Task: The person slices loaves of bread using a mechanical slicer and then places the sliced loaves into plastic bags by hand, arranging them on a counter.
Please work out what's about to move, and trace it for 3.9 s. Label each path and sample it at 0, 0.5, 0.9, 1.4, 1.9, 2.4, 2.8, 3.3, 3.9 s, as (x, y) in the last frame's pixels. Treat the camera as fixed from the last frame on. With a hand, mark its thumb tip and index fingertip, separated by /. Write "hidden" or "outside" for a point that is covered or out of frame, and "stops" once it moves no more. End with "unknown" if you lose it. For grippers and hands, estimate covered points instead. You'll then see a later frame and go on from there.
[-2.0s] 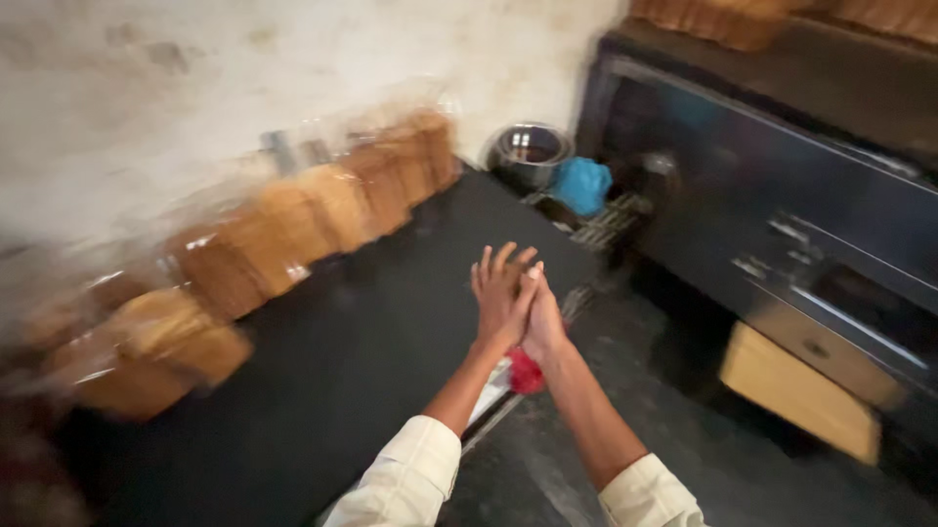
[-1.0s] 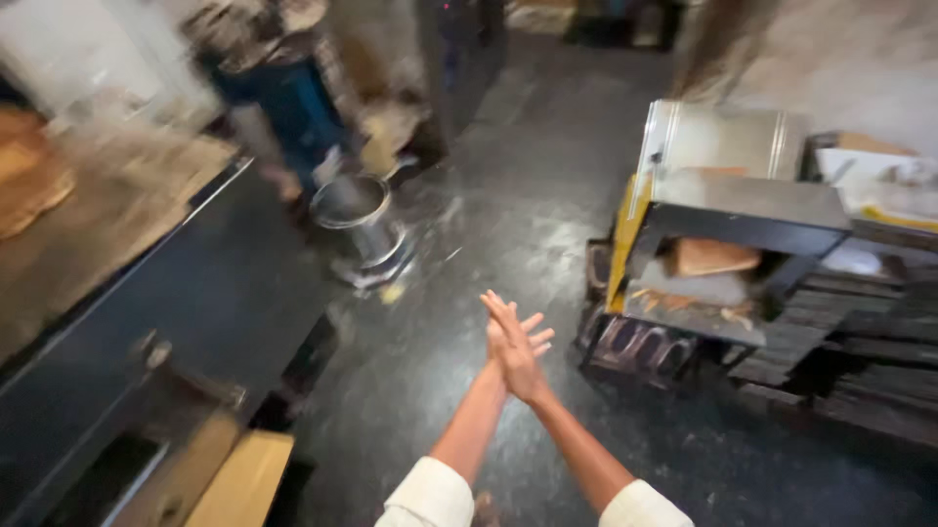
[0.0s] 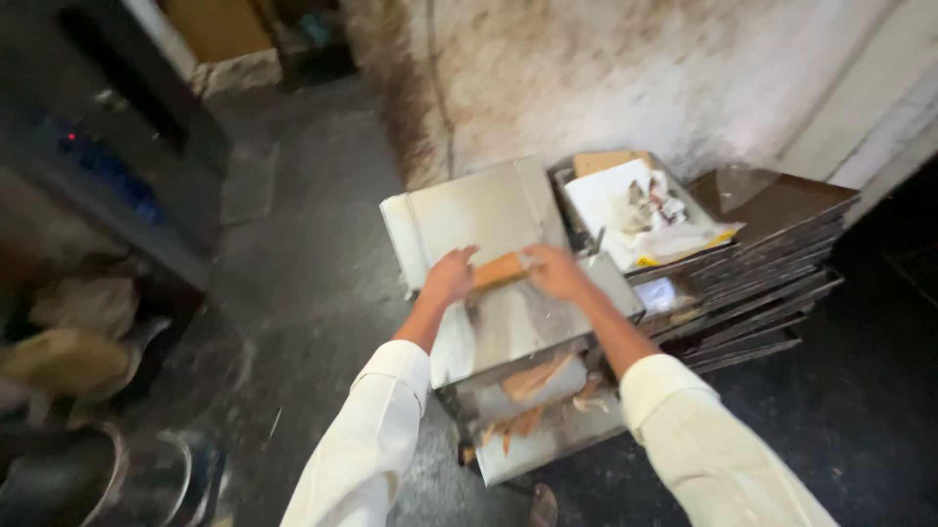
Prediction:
sliced bread loaf: (536, 379) (536, 379) (536, 379) (536, 379) (536, 379) (501, 303) (507, 311) stops
golden bread loaf: (498, 271) (486, 271) (488, 264) (494, 248) (478, 194) stops
left hand: (472, 267)/(476, 245) (468, 288)/(470, 273) (466, 280)/(472, 270) (464, 265)/(467, 259) (532, 356)/(522, 348) (507, 327)/(461, 316) (511, 331)/(463, 312) (513, 331)/(465, 315) (514, 337)/(462, 318)
right hand: (531, 265)/(525, 249) (505, 275)/(499, 263) (509, 268)/(505, 256) (542, 238)/(537, 231) (552, 320)/(553, 306) (519, 296)/(533, 285) (523, 304)/(534, 287) (518, 312)/(529, 289) (517, 315)/(538, 282)

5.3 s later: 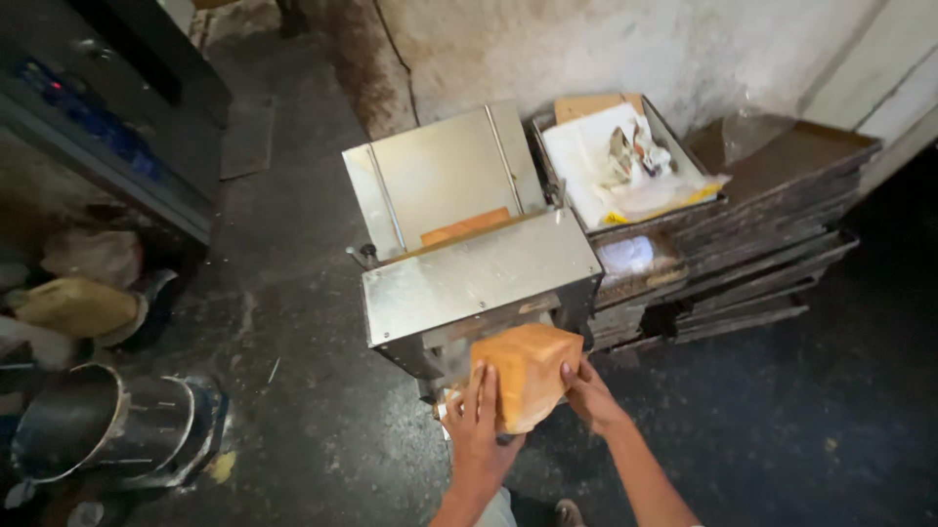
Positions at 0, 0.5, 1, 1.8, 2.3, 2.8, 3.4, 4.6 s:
sliced bread loaf: (525, 373) (435, 275) (449, 283) (410, 251) (424, 258) stops
clear plastic bag: (667, 196) (667, 196) (667, 196) (621, 227) (621, 217) (657, 198) (653, 162) (173, 478)
left hand: (527, 435)/(489, 368) (490, 322)/(459, 246) (482, 331)/(469, 261) (488, 328)/(451, 245) (633, 309)/(630, 292) (647, 262)/(635, 254) (590, 303)/(580, 321) (399, 319)/(401, 337)
right hand: (560, 365)/(555, 345) (518, 287)/(501, 283) (530, 308)/(520, 317) (659, 255)/(661, 238) (654, 229)/(653, 225) (661, 245)/(670, 242) (674, 271)/(690, 235) (572, 312)/(565, 319)

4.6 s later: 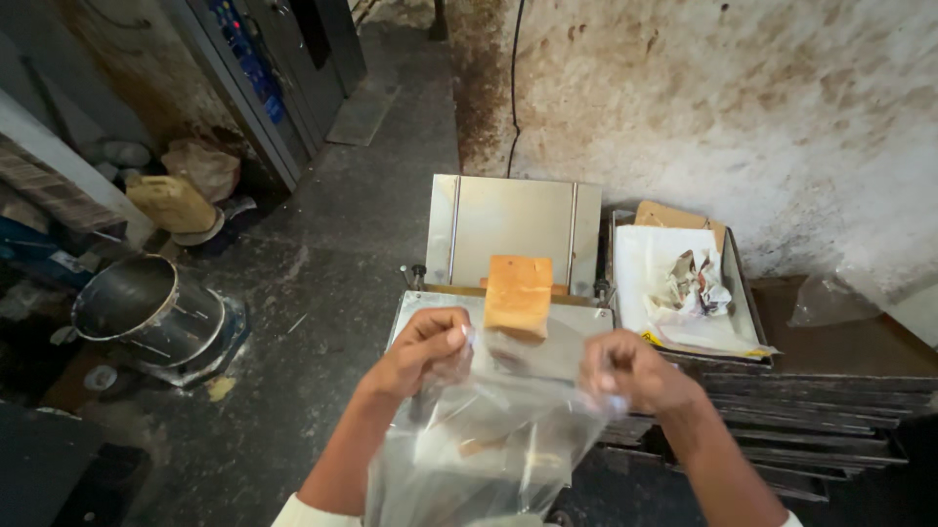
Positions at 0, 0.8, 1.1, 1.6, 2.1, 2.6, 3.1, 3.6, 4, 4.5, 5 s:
sliced bread loaf: (517, 297) (517, 297) (517, 297) (517, 297) (517, 297) (517, 297) (517, 297) (517, 297) (525, 306) (519, 317) (593, 336)
clear plastic bag: (484, 446) (502, 402) (502, 394) (521, 381) (530, 381) (524, 361) (544, 314) (521, 305) (522, 307) (517, 319) (572, 328)
left hand: (457, 333)/(453, 349) (499, 279)/(495, 296) (497, 277)/(496, 297) (496, 284)/(495, 299) (480, 281)/(488, 301) (482, 295)/(492, 292) (480, 304)/(474, 312) (479, 324)/(474, 325) (480, 315)/(486, 316) (478, 311)/(477, 312) (539, 309)/(527, 293)
right hand: (618, 373)/(609, 376) (571, 277)/(564, 290) (569, 281)/(564, 288) (555, 299)/(559, 293) (556, 299)/(553, 302) (560, 306)/(553, 310) (563, 315)/(558, 315) (550, 328)/(553, 324) (540, 311)/(532, 308) (570, 291)/(556, 287) (642, 328)/(606, 324)

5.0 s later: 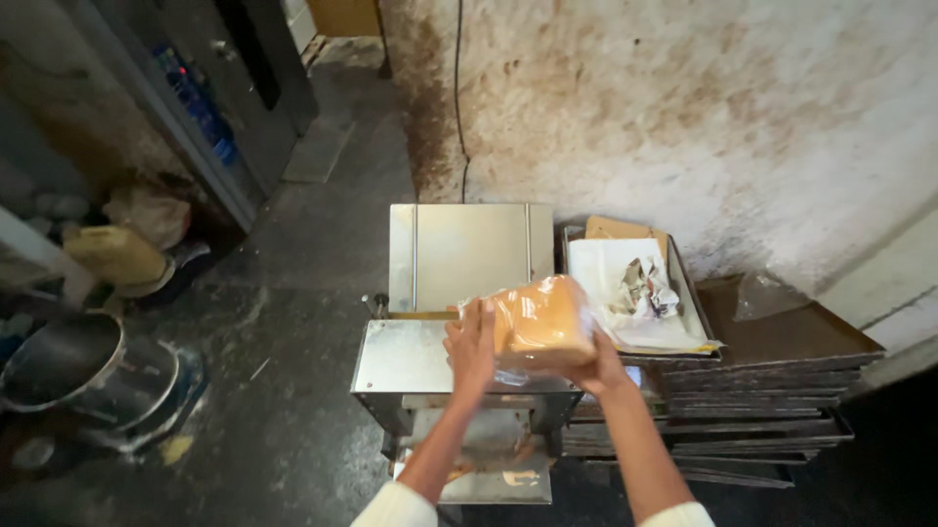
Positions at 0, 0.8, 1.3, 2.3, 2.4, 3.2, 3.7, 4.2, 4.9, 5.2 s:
sliced bread loaf: (536, 325) outside hidden hidden hidden hidden hidden hidden hidden hidden
clear plastic bag: (531, 329) outside outside hidden hidden hidden hidden hidden hidden hidden
left hand: (497, 316)/(484, 302) outside unknown
right hand: (596, 320)/(564, 322) outside outside unknown

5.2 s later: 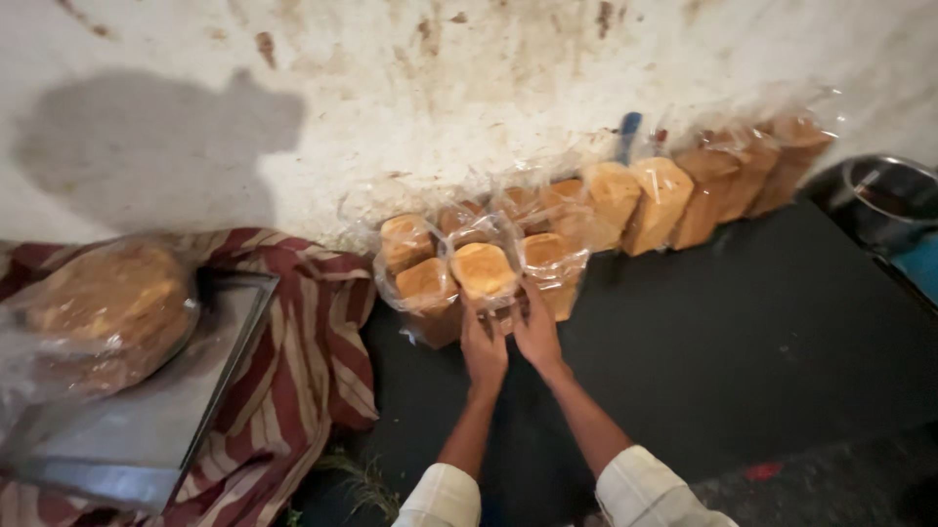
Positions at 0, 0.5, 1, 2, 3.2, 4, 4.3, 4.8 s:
bagged bread loaf: (485, 280) (541, 305) stops
left hand: (493, 312)/(466, 290) (770, 433)/(733, 373) outside outside outside unknown
right hand: (515, 300)/(521, 275) (738, 413)/(690, 389) outside outside outside unknown

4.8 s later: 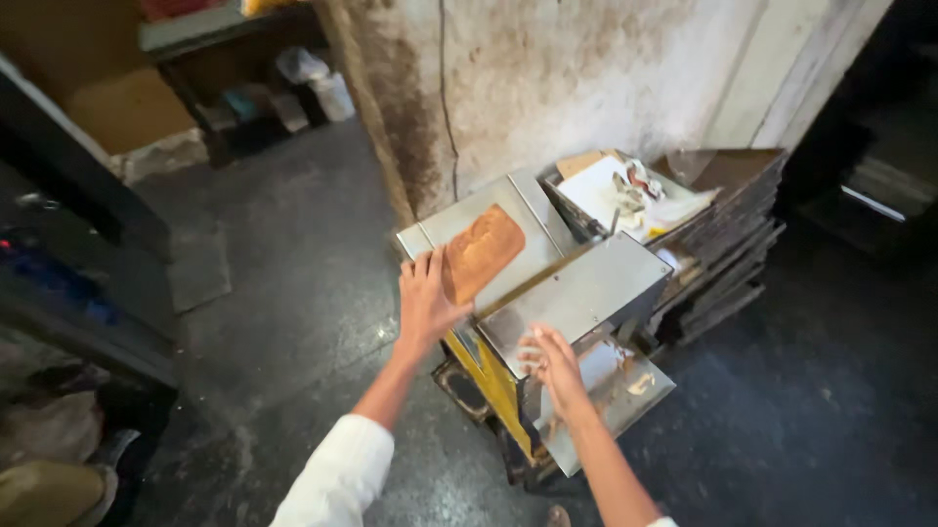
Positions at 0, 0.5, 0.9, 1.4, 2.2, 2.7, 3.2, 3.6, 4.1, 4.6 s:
golden brown bread loaf: (481, 253) (503, 229) (510, 281) (560, 311) hidden hidden hidden hidden hidden hidden
left hand: (469, 306)/(441, 246) (493, 307)/(486, 262) (508, 378)/(499, 335) (565, 355)/(558, 327) unknown
right hand: (541, 333)/(533, 325) (587, 294)/(580, 290) (597, 311)/(590, 307) (708, 403)/(707, 399) outside unknown

